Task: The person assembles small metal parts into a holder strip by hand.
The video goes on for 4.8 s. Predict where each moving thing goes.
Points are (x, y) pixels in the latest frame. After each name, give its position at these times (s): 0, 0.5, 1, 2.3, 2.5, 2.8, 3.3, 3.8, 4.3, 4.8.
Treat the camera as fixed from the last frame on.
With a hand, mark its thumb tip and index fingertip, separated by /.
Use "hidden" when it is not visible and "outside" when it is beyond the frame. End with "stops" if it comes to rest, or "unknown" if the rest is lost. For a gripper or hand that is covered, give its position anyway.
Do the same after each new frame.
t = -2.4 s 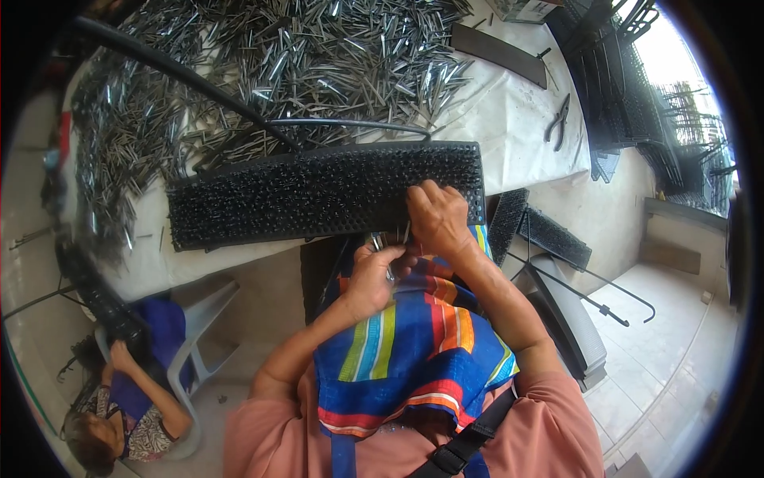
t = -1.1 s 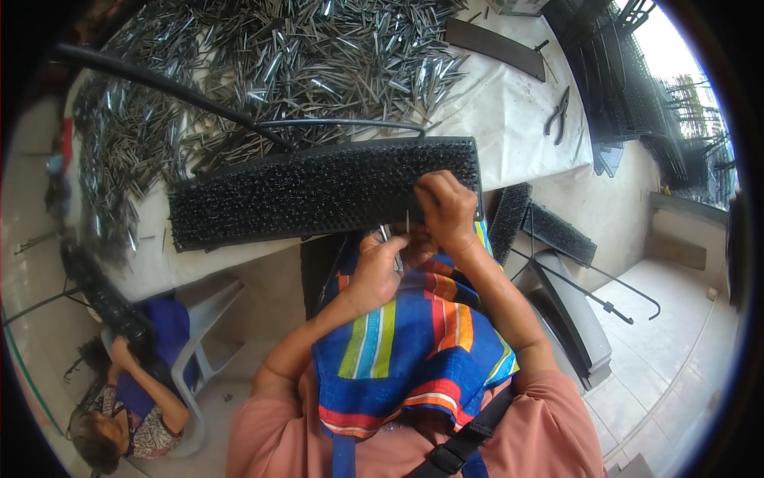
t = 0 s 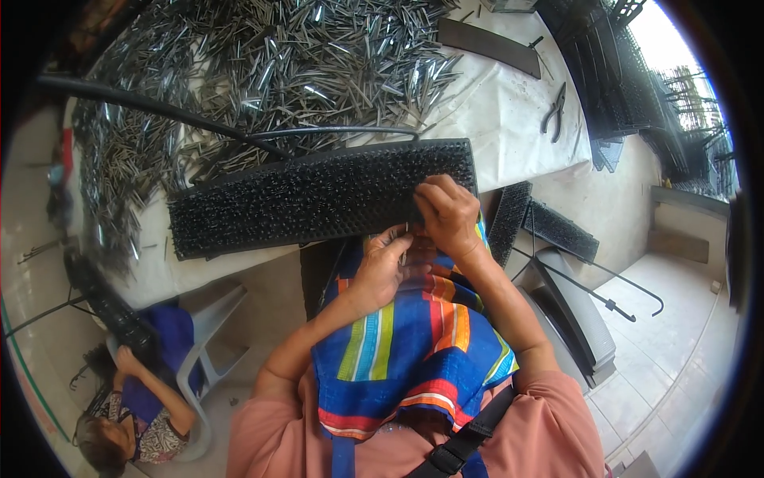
small bunch of metal pins: (398, 247) (403, 245) (404, 245) (414, 241) (420, 238) (417, 232) hidden hidden hidden hidden
left hand: (408, 234)/(420, 228) (414, 234)/(426, 230) (416, 236)/(426, 229) (423, 242)/(435, 236) (426, 244)/(439, 239) (428, 238)/(443, 234) (430, 238)/(443, 233) (449, 237)/(458, 241) (442, 226)/(451, 224) (442, 225)/(451, 224)
right hand: (423, 195)/(423, 190) (424, 220)/(424, 209) (431, 193)/(433, 187) (433, 201)/(431, 195) (433, 220)/(433, 209) (446, 210)/(449, 207) (444, 202)/(443, 192) (436, 224)/(438, 217) (452, 187)/(456, 184) (455, 186)/(459, 181)

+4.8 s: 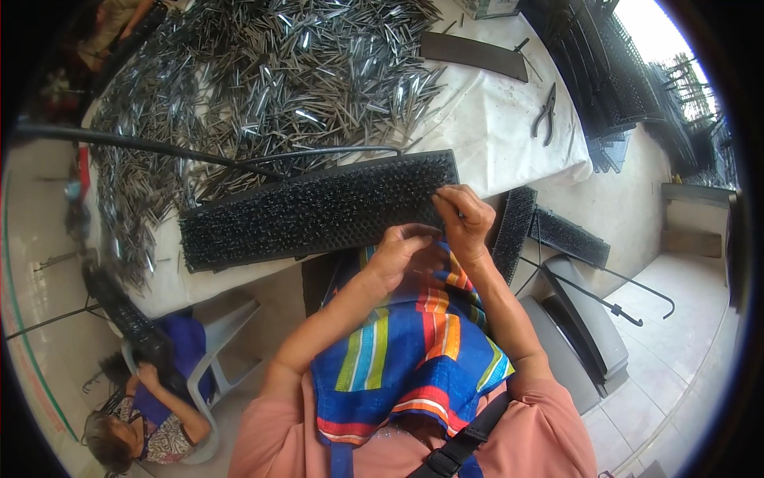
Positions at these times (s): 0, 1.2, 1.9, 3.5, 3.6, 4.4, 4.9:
handful of metal pins: hidden hidden hidden (217, 69) (212, 71) (256, 48) (223, 101)
left hand: (430, 237)/(440, 235) (224, 169)/(213, 157) (276, 104)/(245, 94) (235, 60)/(232, 58) (236, 58)/(233, 56) (286, 43)/(275, 43) (303, 115)/(306, 100)
right hand: (438, 198)/(441, 193) (486, 206)/(494, 186) (479, 157)/(491, 135) (473, 136)/(478, 120) (462, 128)/(465, 112) (287, 48)/(271, 58) (317, 47)/(306, 61)

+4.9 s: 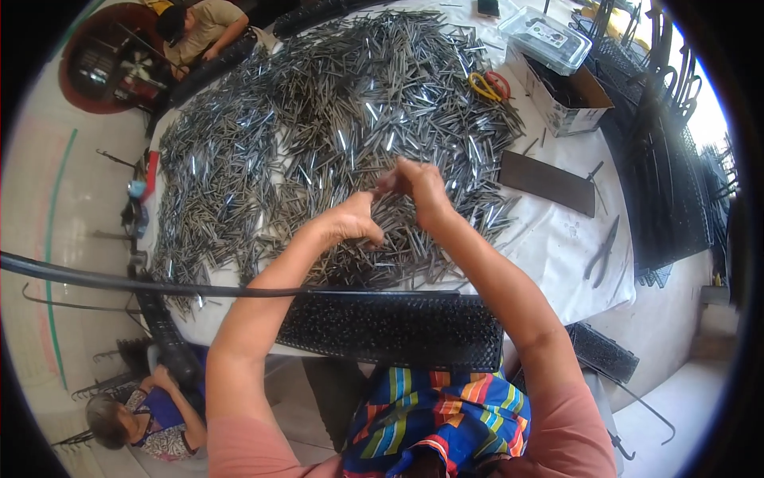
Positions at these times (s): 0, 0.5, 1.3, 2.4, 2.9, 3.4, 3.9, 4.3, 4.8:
black perforated holder rack with hook: (372, 330) (372, 330) (372, 330) (375, 306) (364, 317) stops
handful of metal pins: (300, 198) (272, 234) hidden (430, 415) (412, 381) (400, 375) (396, 376) (398, 383) (421, 413)
left hand: (376, 235)/(381, 216) (274, 212)/(273, 217) (409, 457)/(428, 418) (436, 432)/(446, 419) (423, 376)/(427, 368) (417, 377)/(418, 368) (411, 378)/(415, 376) (410, 387)/(413, 375) (424, 437)/(439, 418)
right hand: (400, 162)/(387, 172) (429, 222)/(430, 202) (395, 443)/(384, 428) (494, 348)/(509, 331) (461, 379)/(466, 366) (412, 414)/(405, 405) (409, 409)/(403, 400) (412, 419)/(406, 415) (446, 350)/(445, 348)

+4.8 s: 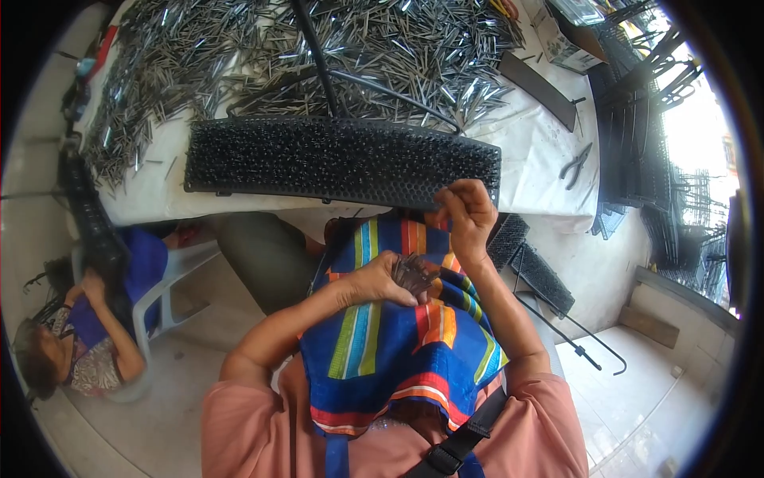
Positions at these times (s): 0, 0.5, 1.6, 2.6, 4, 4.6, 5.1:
handful of metal pins: (411, 274) (386, 256) (382, 226) (389, 224) (382, 225) (365, 229) (368, 227)
left hand: (416, 304)/(430, 282) (404, 267)/(406, 255) (403, 227)/(406, 217) (411, 231)/(410, 224) (402, 224)/(403, 215) (385, 225)/(382, 218) (391, 227)/(387, 214)
right hand: (448, 193)/(448, 190) (420, 177)/(422, 176) (418, 205)/(421, 204) (424, 196)/(426, 188) (409, 216)/(411, 209) (390, 175)/(389, 169) (389, 199)/(389, 184)

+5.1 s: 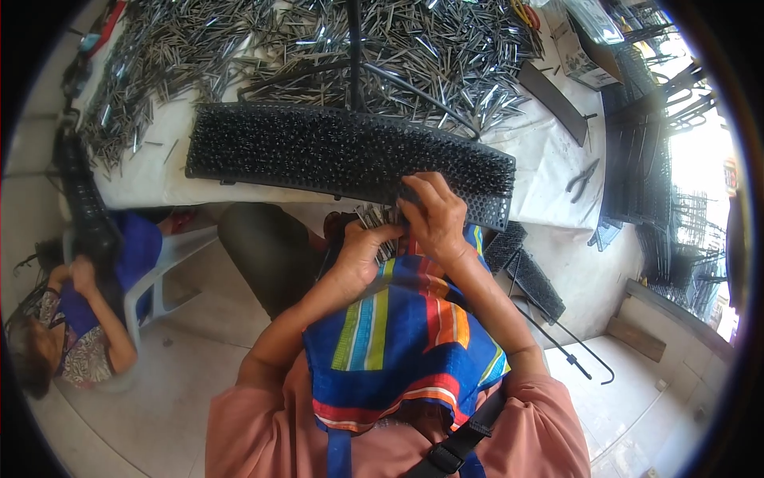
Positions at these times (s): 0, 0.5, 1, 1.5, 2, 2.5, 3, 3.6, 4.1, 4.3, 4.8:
left hand: (403, 229)/(399, 215) (405, 254)/(403, 241) (406, 246)/(407, 236) (404, 234)/(403, 224) (406, 229)/(405, 219) (406, 229)/(405, 219) (414, 237)/(414, 228) (408, 233)/(411, 224) (405, 233)/(401, 221) (407, 232)/(404, 222) (409, 230)/(408, 218)
right hand: (405, 201)/(406, 186) (427, 189)/(430, 190) (414, 175)/(418, 173) (418, 192)/(408, 178) (414, 191)/(408, 177) (410, 189)/(407, 174) (401, 238)/(400, 202) (417, 222)/(417, 221) (437, 185)/(441, 181) (430, 182)/(432, 178) (427, 183)/(430, 178)

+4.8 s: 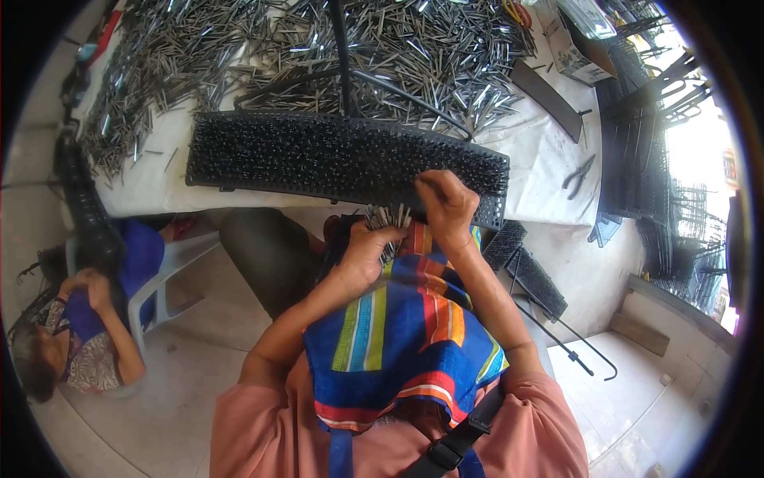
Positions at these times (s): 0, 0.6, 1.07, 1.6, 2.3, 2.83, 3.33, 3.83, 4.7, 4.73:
left hand: (405, 231)/(403, 220) (402, 225)/(402, 216) (406, 229)/(404, 219) (406, 226)/(406, 218) (408, 225)/(406, 217) (417, 230)/(419, 223) (412, 222)/(413, 213) (415, 229)/(415, 221) stops
right hand: (421, 185)/(424, 180) (412, 219)/(412, 212) (430, 183)/(433, 183) (418, 199)/(422, 190) (433, 192)/(433, 188) (425, 212)/(423, 208) (429, 204)/(430, 201) (433, 192)/(433, 185) stops

